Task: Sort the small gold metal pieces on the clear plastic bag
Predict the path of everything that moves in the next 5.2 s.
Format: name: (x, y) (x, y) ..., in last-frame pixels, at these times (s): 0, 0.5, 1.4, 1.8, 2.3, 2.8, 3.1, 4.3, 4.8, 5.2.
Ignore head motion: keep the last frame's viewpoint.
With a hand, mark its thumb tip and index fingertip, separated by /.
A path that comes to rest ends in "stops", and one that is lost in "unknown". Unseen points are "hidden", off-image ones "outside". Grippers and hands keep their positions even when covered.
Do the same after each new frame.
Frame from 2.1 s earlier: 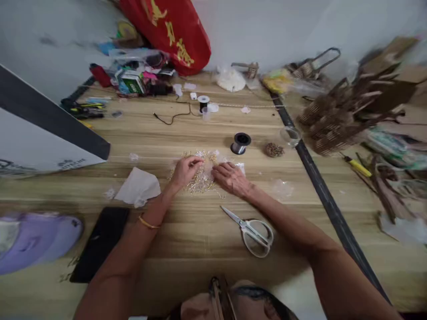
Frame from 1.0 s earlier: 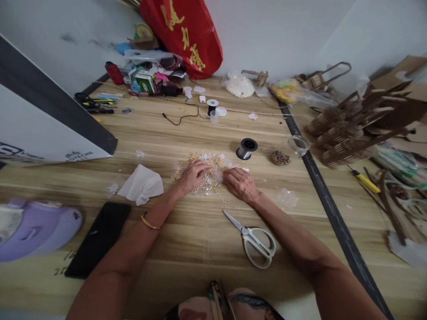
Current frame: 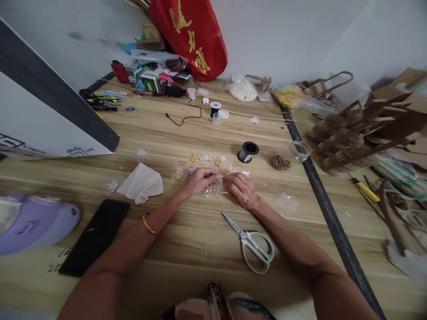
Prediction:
small clear plastic bag: (218, 180) (218, 180) (217, 180) (216, 179) (219, 181) (215, 178) (210, 173) stops
left hand: (222, 177)/(218, 181) (220, 176)/(216, 177) (214, 181)/(216, 179) (212, 181)/(214, 180) (214, 180)/(215, 179) (214, 182)/(215, 179) (211, 174)/(211, 176) (209, 171)/(209, 173) (210, 176)/(210, 177) (211, 175)/(213, 174)
right hand: (227, 187)/(221, 186) (223, 181)/(221, 176) (221, 179)/(221, 182) (220, 178)/(220, 183) (229, 177)/(231, 183) (221, 173)/(221, 176) (214, 166)/(218, 170) (215, 168)/(211, 163) (213, 169)/(213, 169) (216, 171)/(212, 170)

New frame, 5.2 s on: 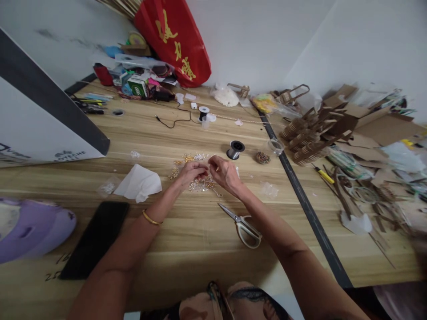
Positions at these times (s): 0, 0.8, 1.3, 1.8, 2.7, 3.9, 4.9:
small clear plastic bag: (207, 166) (213, 169) (268, 183) (267, 187) (268, 191) (272, 189) (272, 189)
right hand: (212, 166)/(208, 165) (221, 167)/(217, 163) (272, 177)/(269, 176) (271, 184)/(271, 185) (264, 191)/(261, 190) (215, 181)/(210, 179) (216, 181)/(211, 182)

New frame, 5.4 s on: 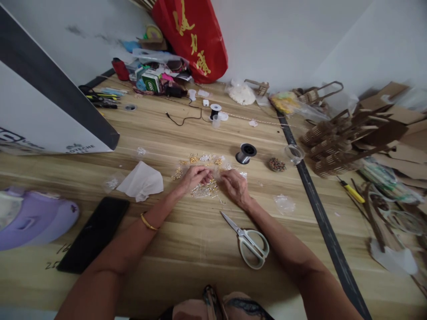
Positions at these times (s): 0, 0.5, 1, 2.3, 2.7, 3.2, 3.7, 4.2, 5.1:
left hand: (212, 171)/(213, 176) (214, 176)/(215, 174) (215, 174)/(212, 177) (210, 171)/(213, 171) (215, 171)/(216, 170) (215, 171)/(217, 173) (215, 174)/(217, 174) (214, 172)/(211, 164) (207, 170)/(211, 165)
right hand: (223, 179)/(219, 177) (225, 175)/(222, 170) (222, 177)/(224, 168) (225, 174)/(224, 175) (224, 176)/(221, 177) (222, 178)/(219, 175) (222, 178)/(218, 179) (225, 177)/(222, 178) (230, 174)/(229, 174)

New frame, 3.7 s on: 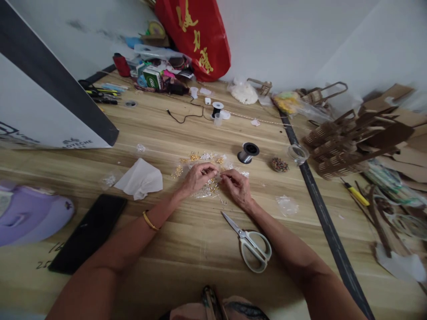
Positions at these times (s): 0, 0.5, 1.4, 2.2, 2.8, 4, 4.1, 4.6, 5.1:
small clear plastic bag: (219, 173) (219, 171) (225, 175) (285, 203) (287, 204) (293, 209) stops
small clear plastic bag: hidden hidden hidden hidden hidden (205, 187) (207, 181) (212, 173) (211, 175)
left hand: (216, 172)/(219, 173) (215, 171)/(213, 162) (208, 168)/(212, 163) (203, 179)/(206, 178) (199, 185)/(201, 184) (199, 186)/(202, 183) (201, 181)/(204, 180) (211, 176)/(210, 181) (211, 175)/(209, 180)
right hand: (224, 177)/(220, 178) (227, 176)/(224, 177) (233, 172)/(231, 172) (283, 192)/(282, 195) (278, 204)/(274, 200) (210, 184)/(210, 183) (211, 182)/(212, 180) (216, 173)/(219, 173) (217, 175)/(218, 174)

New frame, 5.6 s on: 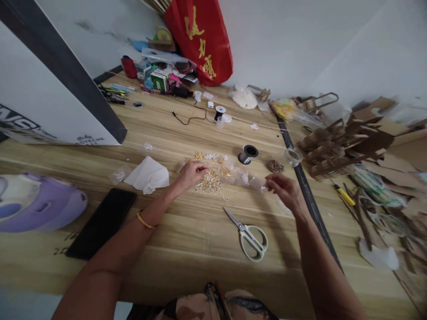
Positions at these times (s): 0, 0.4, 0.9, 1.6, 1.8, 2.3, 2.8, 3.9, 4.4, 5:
small clear plastic bag: (258, 183) (286, 203) stops
pile of small gold metal pieces: (209, 181) (214, 183) (218, 181) (220, 179) (220, 179) (221, 178) (223, 176) (222, 177) (224, 176) (225, 174)
left hand: (208, 171)/(210, 172) (215, 182)/(218, 179) (217, 189)/(220, 187) (216, 188)/(220, 187) (216, 188)/(219, 186) (215, 186)/(217, 185) (216, 187)/(219, 186) (203, 178)/(204, 168) (206, 170)/(208, 167) (202, 173)/(206, 161)
right hand: (267, 182)/(266, 181) (289, 194)/(289, 195) (226, 184)/(222, 177) (236, 188)/(229, 183) (236, 186)/(230, 182) (228, 186)/(222, 179) (227, 182)/(222, 178) (218, 182)/(215, 170) stops

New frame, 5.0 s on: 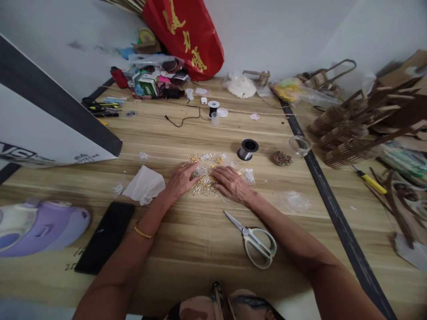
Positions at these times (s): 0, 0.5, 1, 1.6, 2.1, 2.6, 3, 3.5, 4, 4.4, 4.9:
small clear bag of metal pieces: hidden (206, 168) (206, 168) (209, 168) (212, 172) (207, 178) (205, 177) (205, 176) (204, 172) (202, 165) (201, 164)
pile of small gold metal pieces: (206, 184) (197, 188) stops
left hand: (198, 176)/(201, 163) (198, 174)/(201, 166) (194, 169)/(199, 166) (201, 170)/(205, 170) (207, 177)/(210, 171) (208, 171)/(203, 177) (205, 169)/(201, 177) (204, 168)/(201, 173) (203, 165)/(201, 168) (198, 157)/(195, 158) (196, 155)/(196, 155)
right hand: (215, 186)/(209, 174) (215, 186)/(210, 175) (217, 185)/(211, 176) (220, 174)/(216, 166) (212, 169)/(211, 168) (207, 173)/(206, 173) (207, 174)/(208, 174) (206, 175)/(209, 175) (206, 171)/(208, 170) (208, 170)/(208, 165) (209, 170)/(207, 164)

